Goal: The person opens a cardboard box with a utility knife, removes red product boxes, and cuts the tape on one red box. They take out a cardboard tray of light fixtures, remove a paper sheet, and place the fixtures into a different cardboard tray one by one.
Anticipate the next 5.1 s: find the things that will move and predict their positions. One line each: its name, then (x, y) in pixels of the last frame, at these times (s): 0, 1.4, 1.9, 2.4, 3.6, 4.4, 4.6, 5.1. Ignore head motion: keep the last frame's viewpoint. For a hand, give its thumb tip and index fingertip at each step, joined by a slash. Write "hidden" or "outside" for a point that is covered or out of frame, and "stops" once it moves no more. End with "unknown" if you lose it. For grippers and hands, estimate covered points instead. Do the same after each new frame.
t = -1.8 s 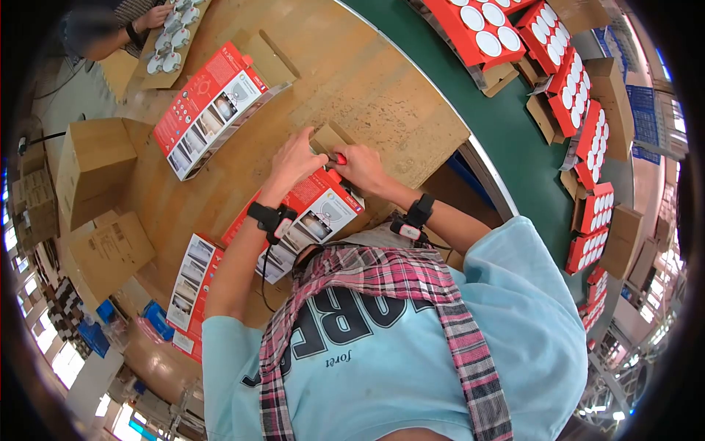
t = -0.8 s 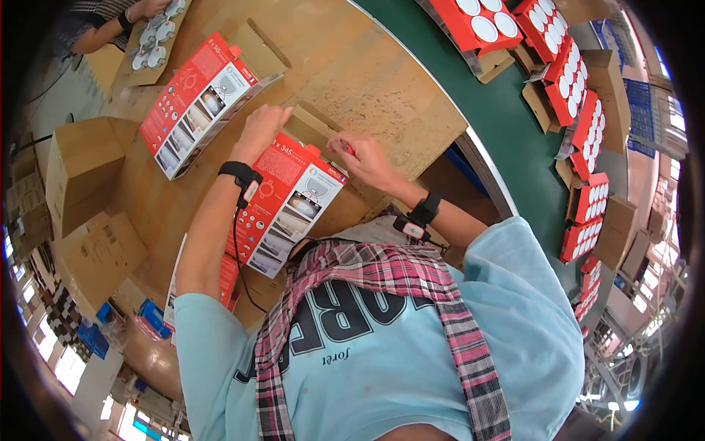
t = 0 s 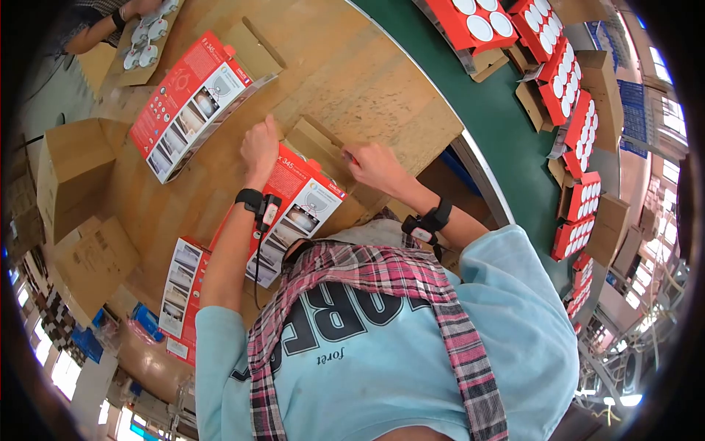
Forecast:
red utility knife: (350, 158) (383, 45) (404, 73) (391, 82) (392, 137) (301, 57) (266, 65) (292, 142)
red Xanlite product box: (286, 207) (279, 221) (281, 224) (285, 224) (271, 215) (188, 165) (168, 162) (170, 158)
cardboard tray of light fixtures: (322, 152) (347, 89) (347, 89) (347, 89) (342, 91) (252, 36) (227, 45) (231, 42)
white paper sheet: hidden (340, 105) (348, 118) (343, 133) hidden hidden hidden hidden
red Xanlite product box: (189, 292) (189, 292) (189, 292) (189, 292) (189, 292) (189, 292) (189, 292) (209, 295)
left hand: (270, 115)/(267, 132) (251, 131)/(252, 155) (250, 134)/(253, 156) (252, 134)/(254, 154) (296, 241)/(278, 213) (191, 178)/(174, 162) (169, 177)/(151, 169) (192, 330)/(185, 346)
right hand: (351, 164)/(351, 163) (372, 52)/(386, 45) (382, 77)/(387, 67) (367, 96)/(370, 83) (385, 113)/(384, 113) (283, 60)/(291, 59) (248, 67)/(258, 65) (271, 136)/(271, 138)

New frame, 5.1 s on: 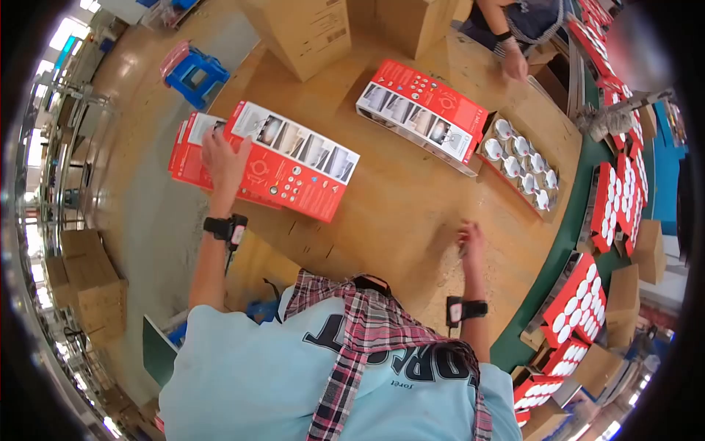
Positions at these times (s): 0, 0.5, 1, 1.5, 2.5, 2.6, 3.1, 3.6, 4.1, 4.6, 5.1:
red utility knife: (464, 237) (352, 201) (383, 233) (352, 228) (339, 220) (339, 220) (336, 226) (342, 221) (340, 229) (336, 236) (337, 254)
red Xanlite product box: (291, 161) (291, 151) (318, 167) (327, 177) (320, 176) (320, 178) (321, 181) (324, 189) (325, 195) (326, 200) (342, 210)
left hand: (249, 140)/(221, 127) (231, 157)/(222, 137) (290, 228)/(287, 163) (301, 251)/(305, 170) (296, 239)/(302, 176) (297, 239)/(302, 176) (298, 242)/(302, 180) (293, 244)/(305, 187) (291, 245)/(305, 192) (293, 245)/(307, 197) (291, 245)/(317, 209)
right hand: (467, 220)/(462, 218) (346, 194)/(344, 203) (390, 219)/(374, 213) (360, 208)/(342, 211) (347, 200)/(334, 203) (340, 205)/(328, 208) (344, 212)/(332, 211) (344, 207)/(338, 220) (338, 219)/(336, 234) (332, 225)/(328, 237) (339, 244)/(330, 252)

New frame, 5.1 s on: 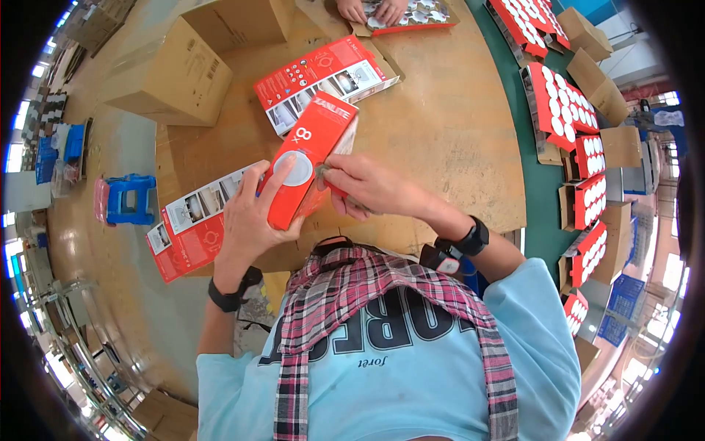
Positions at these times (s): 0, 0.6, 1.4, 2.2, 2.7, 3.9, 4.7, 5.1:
red utility knife: (334, 183) (401, 81) (375, 125) (377, 120) (375, 128) (460, 143) (457, 163) (440, 169)
red Xanlite product box: (312, 158) (318, 151) (322, 169) (317, 161) (306, 165) (397, 183) (400, 189) (399, 194)
left hand: (295, 216)/(290, 161) (284, 188)/(272, 147) (309, 180)/(243, 175) (310, 167)/(250, 156) (267, 171)/(229, 153) (387, 113)/(367, 131) (406, 122)/(391, 139) (421, 155)/(422, 128)
right hand: (328, 172)/(327, 188) (380, 89)/(381, 87) (360, 130)/(356, 117) (359, 121)/(357, 115) (356, 133)/(357, 118) (451, 145)/(441, 145) (449, 167)/(447, 158) (439, 171)/(436, 165)

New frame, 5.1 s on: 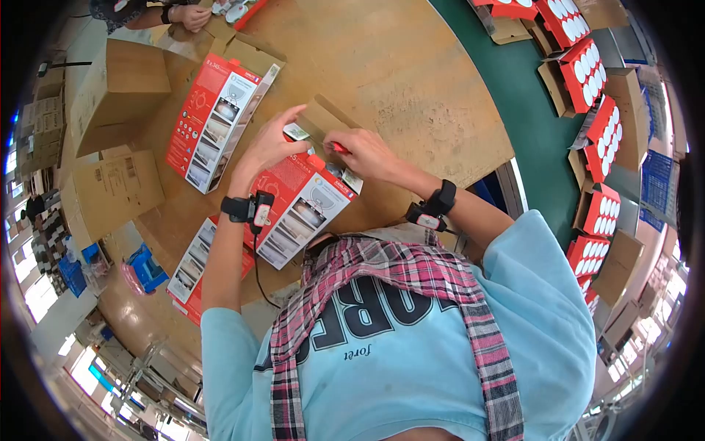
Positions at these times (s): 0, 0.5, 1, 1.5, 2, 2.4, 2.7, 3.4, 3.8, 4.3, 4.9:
red utility knife: (338, 148) (350, 144) (352, 170) (374, 169) (367, 139) (414, 88) (449, 51) (421, 68) (456, 81) (400, 99) (364, 158)
red Xanlite product box: (300, 202) (296, 202) (295, 202) (298, 205) (303, 205) (308, 207) (302, 208) (302, 214) (305, 217) (292, 222) (289, 216)
cardboard tray of light fixtures: (318, 158) (318, 158) (318, 158) (318, 158) (334, 149) (365, 123) (387, 98) (399, 81) stops
white paper sheet: hidden hidden hidden hidden hidden (349, 147) (374, 116) (377, 101) (385, 108) (353, 142) hidden
left hand: (306, 144)/(302, 107) (289, 112)/(292, 107) (276, 99)/(286, 111) (286, 104)/(291, 118) (297, 105)/(295, 123) (301, 105)/(297, 123) (300, 106)/(297, 124) (297, 119)/(294, 128) (294, 117)/(289, 140) (285, 123)/(287, 142) (281, 147)/(281, 147)
right hand: (338, 150)/(330, 145) (355, 149)/(345, 143) (356, 170)/(347, 163) (371, 173)/(365, 168) (359, 145)/(365, 142) (404, 93)/(412, 93) (443, 54)/(448, 54) (406, 75)/(418, 65) (430, 87)/(432, 75) (380, 113)/(381, 101) (365, 159)/(360, 152)

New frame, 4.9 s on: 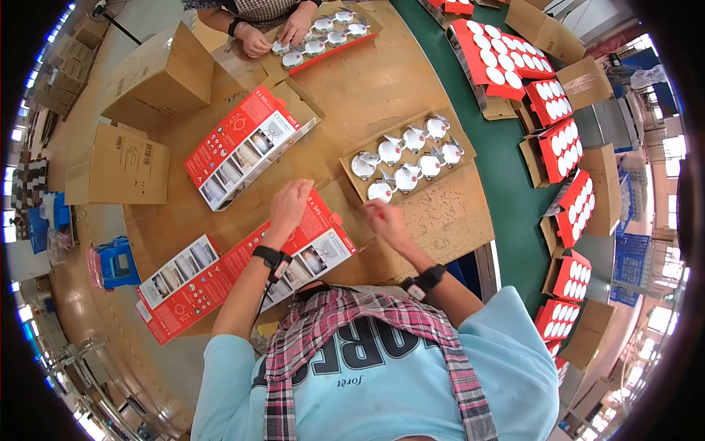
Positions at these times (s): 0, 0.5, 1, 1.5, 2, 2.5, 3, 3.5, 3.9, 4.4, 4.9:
red utility knife: (371, 213) (415, 193) (401, 161) (415, 218) (348, 235) (279, 252) (272, 252) (271, 259) (261, 266) (202, 320) (199, 318)
red Xanlite product box: (295, 248) (293, 250) (320, 241) (349, 234) (394, 201) stops
cardboard tray of light fixtures: (407, 158) (403, 155) (387, 125) stops
red Xanlite product box: (185, 282) (185, 282) (185, 282) (185, 282) (185, 282) (185, 282) (212, 263) (213, 259) (184, 261) (197, 272) (196, 273)
red Xanlite product box: (152, 321) (152, 321) (152, 321) (152, 321) (152, 321) (166, 315) (163, 274) stops
left hand: (309, 184)/(304, 186) (301, 217)/(292, 208) (340, 212)/(330, 198) (302, 254)/(300, 239) (171, 299)/(158, 306) (157, 337)/(159, 345) (148, 296)/(142, 297) (166, 297)/(162, 289) (169, 319)/(132, 302) (198, 329)/(153, 306) (194, 331)/(151, 307)
right hand: (372, 213)/(369, 207) (408, 182)/(408, 183) (393, 157)/(392, 161) (406, 219)/(415, 208) (462, 167)/(468, 164) (272, 254)/(273, 245) (260, 258)/(271, 257) (259, 266)/(269, 263) (252, 256)/(250, 257) (194, 313)/(202, 320) (189, 309)/(192, 315)

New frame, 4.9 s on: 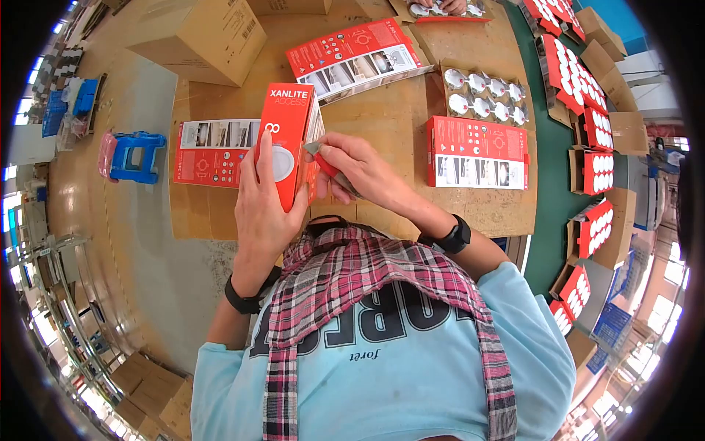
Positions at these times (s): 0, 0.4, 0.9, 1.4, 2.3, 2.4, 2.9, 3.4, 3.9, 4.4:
red utility knife: (327, 164) (326, 163) (323, 157) (321, 165) (375, 146) (390, 81) (353, 109) (355, 136) (366, 150) (367, 144)
red Xanlite product box: (289, 143) (289, 143) (285, 142) (287, 143) (308, 142) (306, 140) (288, 144) (287, 155) (300, 147) (300, 142)
left hand: (299, 184)/(266, 131) (298, 186)/(266, 132) (296, 183)/(265, 131) (296, 182)/(261, 131) (270, 177)/(283, 126) (266, 175)/(282, 128) (272, 169)/(229, 138) (268, 175)/(226, 143) (267, 174)/(250, 126) (278, 161)/(261, 128)
right hand: (324, 148)/(312, 161) (324, 144)/(309, 158) (316, 142)/(312, 158) (316, 149)/(307, 162) (363, 139)/(353, 137) (373, 107)/(368, 98) (327, 122)/(340, 109) (329, 148)/(338, 126) (335, 163)/(349, 144) (340, 155)/(349, 140)

